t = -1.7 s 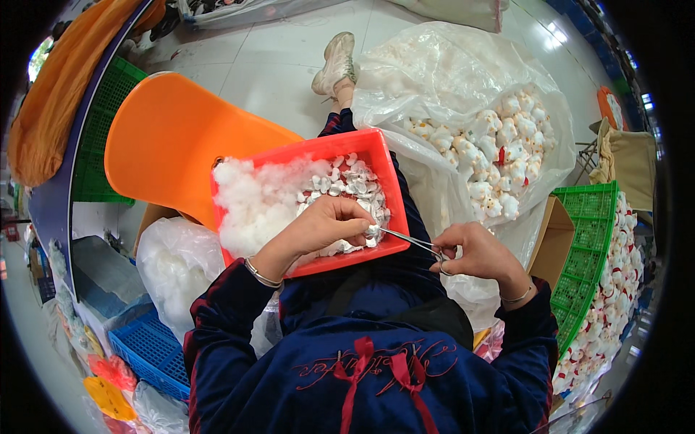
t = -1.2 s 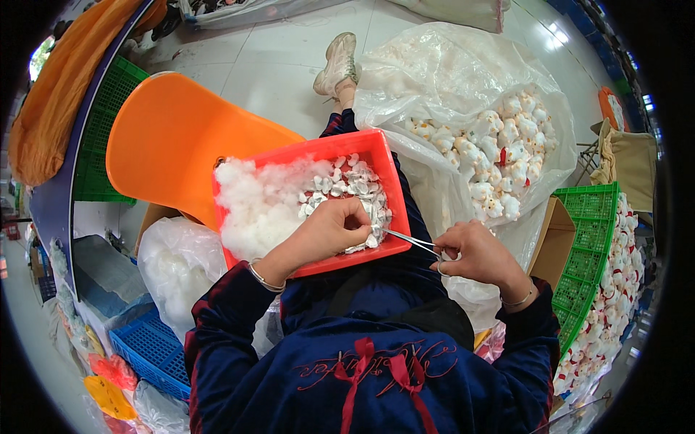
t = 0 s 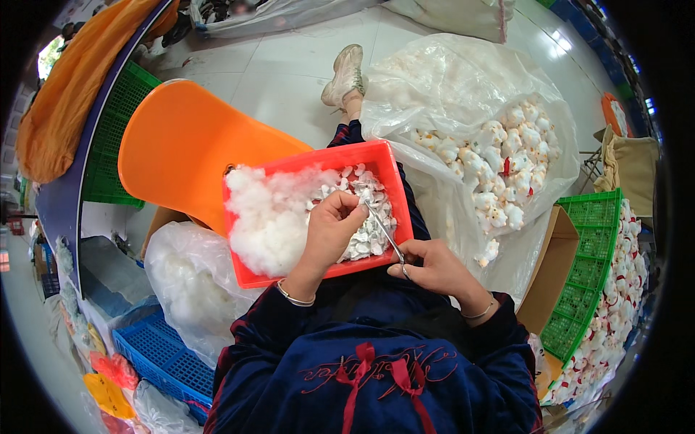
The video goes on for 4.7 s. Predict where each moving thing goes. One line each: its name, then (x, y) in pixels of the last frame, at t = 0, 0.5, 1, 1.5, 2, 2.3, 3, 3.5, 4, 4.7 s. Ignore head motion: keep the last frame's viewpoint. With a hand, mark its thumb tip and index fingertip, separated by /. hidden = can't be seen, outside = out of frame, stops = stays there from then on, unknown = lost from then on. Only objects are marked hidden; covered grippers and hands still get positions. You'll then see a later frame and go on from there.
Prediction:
metal forceps: (386, 233) (385, 231) (376, 235) (372, 230) (374, 228) (375, 225) (379, 216) (390, 230) (380, 223) (399, 225)
small white fabric piece: (362, 203) (358, 207) (349, 203) (348, 200) (315, 188) (300, 194) (301, 204) (334, 232) (327, 208) (356, 208)
tuft of white stuffing: hidden hidden hidden hidden hidden hidden (344, 212) (349, 216) (346, 211) (372, 216)
left hand: (367, 209)/(364, 207) (355, 207)/(359, 204) (346, 204)/(350, 200) (344, 205)/(348, 198) (317, 192)/(320, 186) (298, 197)/(303, 190) (304, 207)/(314, 202) (336, 235)/(340, 232) (330, 212)/(335, 206) (360, 215)/(364, 210)
right hand: (389, 270)/(401, 265) (393, 263)/(402, 247) (382, 273)/(386, 263) (376, 269)/(382, 256) (397, 258)/(397, 236) (386, 244)/(381, 229) (407, 244)/(401, 222) (414, 268)/(410, 225) (412, 252)/(407, 232) (414, 247)/(412, 230)

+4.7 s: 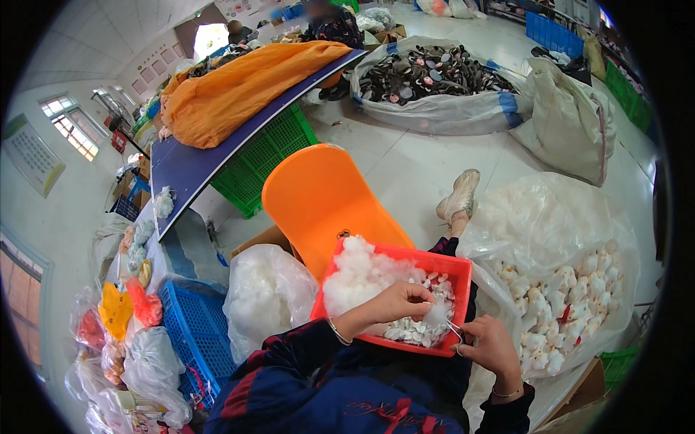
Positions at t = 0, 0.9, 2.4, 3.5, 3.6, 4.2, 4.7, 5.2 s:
metal forceps: (453, 328) (449, 314) (432, 317) (446, 316) (442, 318) (446, 316) (444, 322) (443, 315)
small white fabric piece: (428, 303) (427, 294) (410, 293) (419, 299) (423, 303) (419, 300) (422, 308) (417, 298)
tuft of white stuffing: (437, 314) (434, 302) (419, 295) (425, 300) (428, 304) (425, 303) (426, 310) (422, 298)
left hand: (429, 308)/(433, 306) (427, 296)/(429, 298) (412, 290)/(414, 290) (416, 297)/(418, 297) (420, 302)/(423, 301) (418, 301)/(424, 295) (419, 305)/(425, 301) (414, 294)/(417, 296)
right hand: (456, 349)/(461, 335) (457, 343)/(461, 325) (432, 355)/(451, 320) (465, 345)/(468, 323) (460, 347)/(462, 327) (461, 347)/(466, 327) (459, 348)/(462, 331) (462, 342)/(466, 322)

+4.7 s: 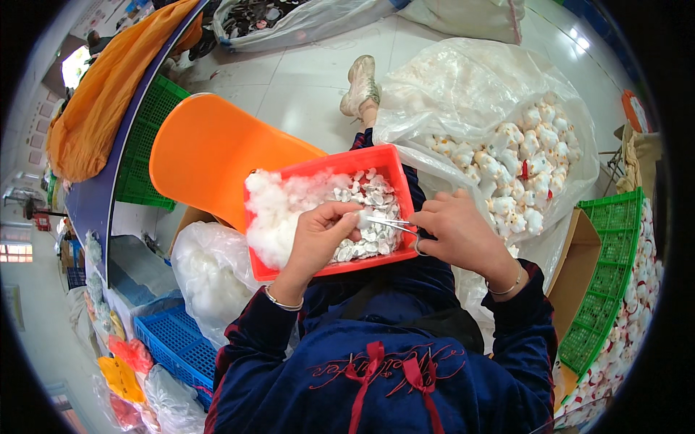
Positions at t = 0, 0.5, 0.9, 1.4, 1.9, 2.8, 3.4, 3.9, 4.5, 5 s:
metal forceps: (391, 222) (386, 216) (388, 215) (383, 219) (388, 214) (361, 238) (372, 217) (369, 215) (374, 214) (378, 216)
small white fabric piece: (358, 217) (348, 208) (338, 207) (344, 207) (334, 204) (341, 193) (344, 194) (340, 193) (347, 196) (343, 201)
tuft of white stuffing: (364, 218) (353, 207) (344, 205) (351, 204) (340, 203) hidden hidden hidden hidden hidden
left hand: (352, 216)/(358, 208) (342, 206)/(347, 206) (338, 206)/(341, 208) (337, 204)/(345, 206) (332, 206)/(340, 205) (343, 205)/(343, 192) (344, 201)/(345, 192) (341, 200)/(341, 194) (348, 205)/(350, 200) (338, 201)/(341, 196)
right hand: (422, 245)/(416, 226) (422, 237)/(416, 214) (416, 246)/(412, 214) (416, 242)/(412, 222) (416, 249)/(413, 216) (357, 268)/(365, 273) (383, 251)/(392, 229) (385, 252)/(392, 227) (389, 246)/(396, 232) (403, 250)/(404, 218)

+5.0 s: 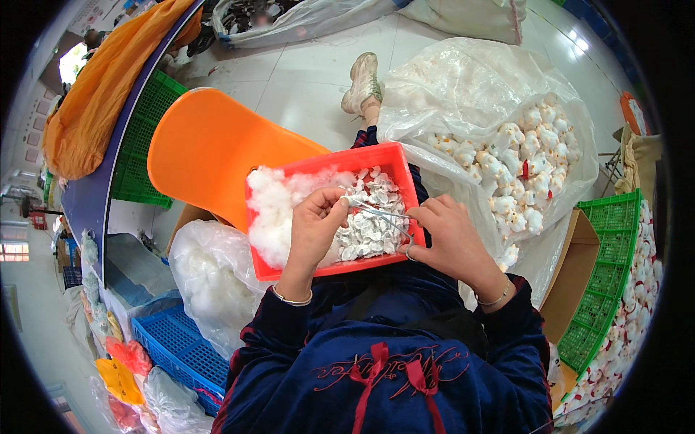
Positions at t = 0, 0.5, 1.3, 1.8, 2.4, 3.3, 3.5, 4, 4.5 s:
metal forceps: (384, 215) (383, 216) (388, 214) (380, 219) (386, 217) (377, 221) (382, 224) (428, 205) (425, 203)
left hand: (344, 200)/(347, 194) (348, 204)/(353, 196) (352, 202)/(356, 190) (360, 206)/(363, 194) (355, 203)/(358, 190) (347, 205)/(354, 198) (341, 200)/(348, 197) (351, 200)/(351, 194) (374, 201)/(371, 192)
right hand: (409, 249)/(410, 217) (414, 246)/(411, 225) (408, 251)/(414, 222) (397, 256)/(404, 241) (402, 256)/(408, 237) (390, 257)/(392, 237) (400, 257)/(404, 236) (434, 244)/(437, 229) (431, 240)/(437, 227)

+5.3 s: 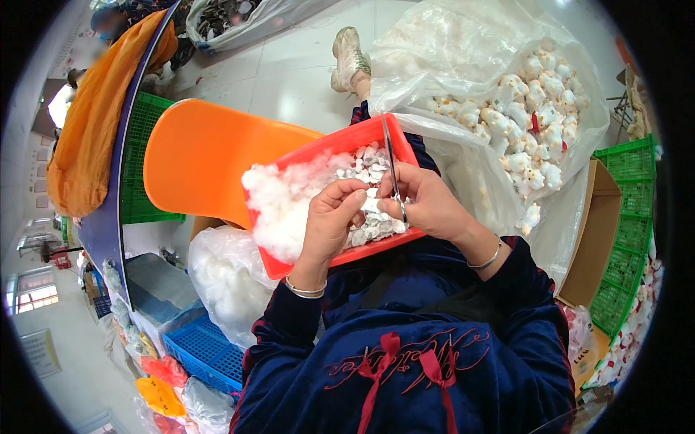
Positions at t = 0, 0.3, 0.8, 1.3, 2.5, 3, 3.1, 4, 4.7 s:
metal forceps: (392, 168) (395, 167) (381, 199) (383, 199) (380, 211) (382, 212) (384, 217) (407, 221) (414, 213)
small white fabric piece: (370, 202) (369, 194) (341, 193) (346, 197) (347, 200) (347, 198) (352, 205) (364, 211) (366, 202)
left hand: (359, 192)/(365, 185) (359, 196)/(366, 189) (328, 189)/(336, 190) (333, 189)/(343, 190) (336, 193)/(338, 187) (340, 196)/(344, 188) (346, 196)/(353, 190) (365, 222)/(369, 210) (362, 196)/(361, 209)
right hand: (380, 205)/(385, 199) (379, 203)/(384, 190) (413, 223)/(408, 198) (407, 223)/(404, 190) (403, 249)/(409, 222) (403, 251)/(409, 230) (407, 253)/(409, 231) (438, 256)/(438, 237) (447, 238)/(441, 213)

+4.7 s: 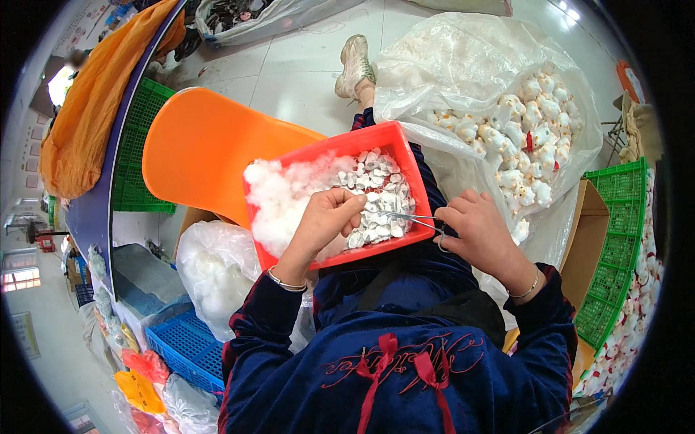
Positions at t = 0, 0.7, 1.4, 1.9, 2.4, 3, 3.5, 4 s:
metal forceps: (413, 218) (397, 219) (403, 218) (399, 223) (398, 226) (394, 226) (389, 225) (404, 244)
small white fabric piece: (367, 205) (360, 200) (362, 200) (364, 204) (367, 206) (365, 206) (360, 206) (370, 229)
left hand: (363, 199)/(361, 212) (358, 200)/(359, 199) (354, 200)/(361, 201) (355, 201)/(364, 202) (358, 203)/(364, 202) (356, 203)/(362, 199) (354, 207)/(356, 203) (375, 231)/(378, 230)
right hand: (443, 244)/(439, 219) (421, 255)/(426, 234) (424, 259)/(427, 237) (420, 260)/(426, 243) (417, 261)/(422, 243) (410, 264)/(417, 247) (402, 268)/(411, 248) (422, 272)/(418, 259)

